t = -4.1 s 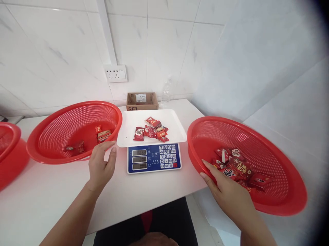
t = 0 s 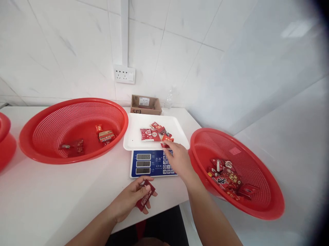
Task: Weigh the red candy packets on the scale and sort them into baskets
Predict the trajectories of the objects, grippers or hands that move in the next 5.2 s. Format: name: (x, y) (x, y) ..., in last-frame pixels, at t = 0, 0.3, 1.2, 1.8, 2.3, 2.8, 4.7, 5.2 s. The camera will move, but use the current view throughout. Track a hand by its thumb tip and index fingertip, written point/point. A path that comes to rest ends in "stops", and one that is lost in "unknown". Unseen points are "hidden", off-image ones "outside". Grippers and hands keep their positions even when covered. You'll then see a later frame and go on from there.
red perforated basket with white label: (4, 126) (4, 126) (4, 126) (4, 126) (4, 126) (4, 126) outside (91, 114)
dark red oblong candy packet: (145, 195) (146, 196) (146, 195) (154, 195) (163, 175) (164, 141) stops
small orange-red candy packet: (168, 139) (165, 137) (171, 137) (177, 191) (181, 179) (186, 166) hidden hidden
left hand: (152, 185)/(153, 181) (152, 186)/(153, 182) (154, 188)/(154, 182) (158, 200)/(159, 190) (158, 193)/(157, 188) (158, 193)/(158, 189) (9, 150)/(18, 136) outside/(18, 117)
right hand: (165, 148)/(162, 141) (168, 141)/(168, 134) (172, 140)/(176, 130) (174, 191)/(171, 184) (173, 173)/(171, 177) (179, 161)/(177, 158) (201, 176)/(200, 164) (201, 177)/(200, 165)

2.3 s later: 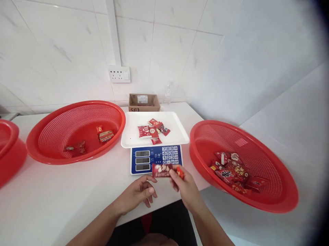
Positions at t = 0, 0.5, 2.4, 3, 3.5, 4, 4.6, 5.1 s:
red perforated basket with white label: (6, 139) (6, 139) outside (85, 116) stops
red perforated basket with many candies: (243, 165) (243, 165) (238, 159) (238, 159) (240, 159) (243, 162) (246, 163) (247, 163)
dark red oblong candy packet: (162, 171) (162, 136) (162, 136) (162, 136) (162, 136) (162, 136) (162, 136) hidden
small orange-red candy packet: (180, 174) (185, 160) hidden hidden hidden hidden hidden hidden
left hand: (155, 188)/(156, 184) (155, 188)/(157, 184) (18, 154)/(26, 142) (6, 134)/(24, 124) (6, 137)/(26, 133) (89, 136)/(91, 137) (164, 146)/(162, 125) (155, 128)/(157, 128)
right hand: (169, 168)/(169, 172) (177, 155)/(175, 153) (201, 169)/(201, 158) (201, 171)/(201, 158) (200, 172)/(198, 158) (201, 170)/(200, 158) stops

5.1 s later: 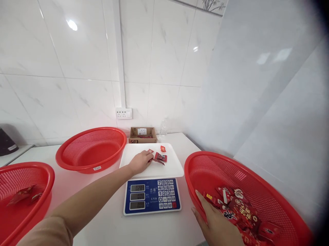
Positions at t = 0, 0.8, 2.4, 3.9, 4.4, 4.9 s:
red perforated basket with many candies: (244, 202) (242, 199) (245, 205) (228, 198) stops
handful of red candy packets: (147, 159) (92, 157) stops
small bunch of red and black candy packets: (160, 156) (160, 156) (105, 147) hidden hidden hidden
left hand: (151, 160)/(153, 160) (121, 144)/(120, 140) (116, 144)/(115, 145) unknown
right hand: (196, 207)/(195, 193) (197, 208)/(196, 193) (197, 207)/(196, 193) (227, 205)/(214, 184) (223, 210)/(214, 185) (202, 195)/(196, 171)

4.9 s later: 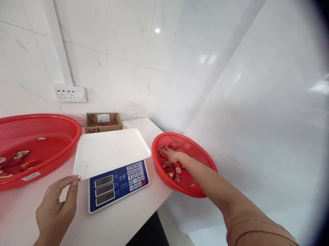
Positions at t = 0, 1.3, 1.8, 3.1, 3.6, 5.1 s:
bunch of dark red printed candy packets: (167, 156) (169, 139) (122, 146) (117, 148) stops
bunch of red and orange candy packets: hidden hidden hidden hidden (169, 140) (119, 159)
right hand: (165, 167)/(160, 150) (173, 143)/(168, 140) (125, 147)/(124, 140) unknown

